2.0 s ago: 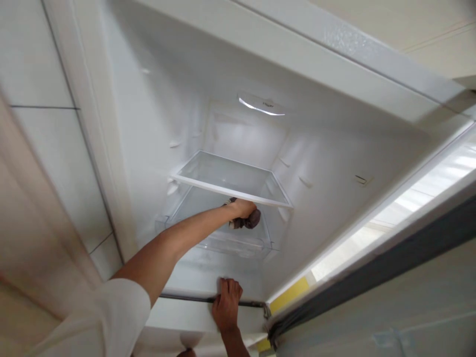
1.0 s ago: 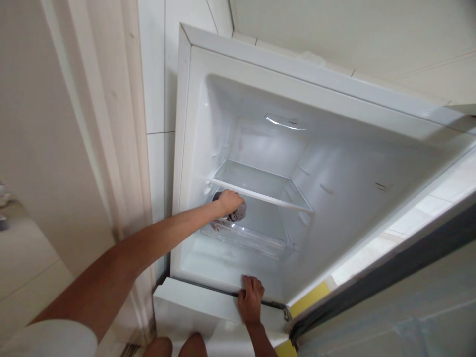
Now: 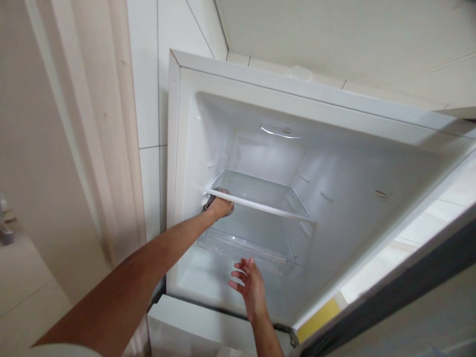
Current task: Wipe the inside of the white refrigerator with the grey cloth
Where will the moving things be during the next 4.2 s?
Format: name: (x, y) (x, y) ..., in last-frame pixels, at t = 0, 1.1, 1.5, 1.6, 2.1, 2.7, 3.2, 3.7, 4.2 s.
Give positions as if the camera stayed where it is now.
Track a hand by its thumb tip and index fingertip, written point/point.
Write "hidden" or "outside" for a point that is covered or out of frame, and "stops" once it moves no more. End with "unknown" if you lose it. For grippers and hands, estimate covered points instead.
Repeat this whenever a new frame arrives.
grey cloth: (217, 201) (228, 188) (246, 190) (249, 189) (285, 201) (285, 217) (286, 239) (238, 243) (215, 243)
left hand: (227, 206)/(230, 202) (236, 188)/(236, 183) (240, 185)/(236, 181) (243, 186)/(238, 182) (285, 193)/(283, 192) unknown
right hand: (253, 259)/(242, 261) (261, 247)/(251, 250) (262, 246)/(251, 249) (262, 245)/(251, 249) (262, 247)/(250, 249) (262, 245)/(250, 248) (262, 243)/(252, 247) (249, 251)/(244, 260) (222, 307)/(227, 276)

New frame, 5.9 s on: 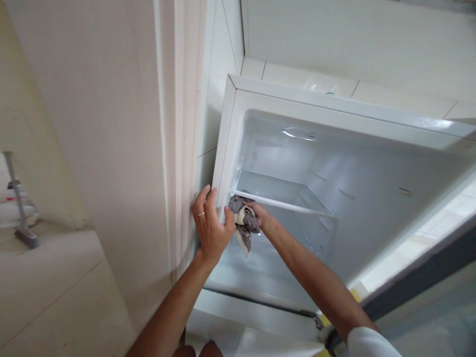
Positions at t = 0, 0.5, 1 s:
grey cloth: (244, 218) (241, 200) hidden
left hand: (225, 205)/(216, 187) (229, 196)/(209, 182) (228, 198)/(208, 184)
right hand: (240, 203)/(238, 206) (239, 182)/(237, 186) unknown

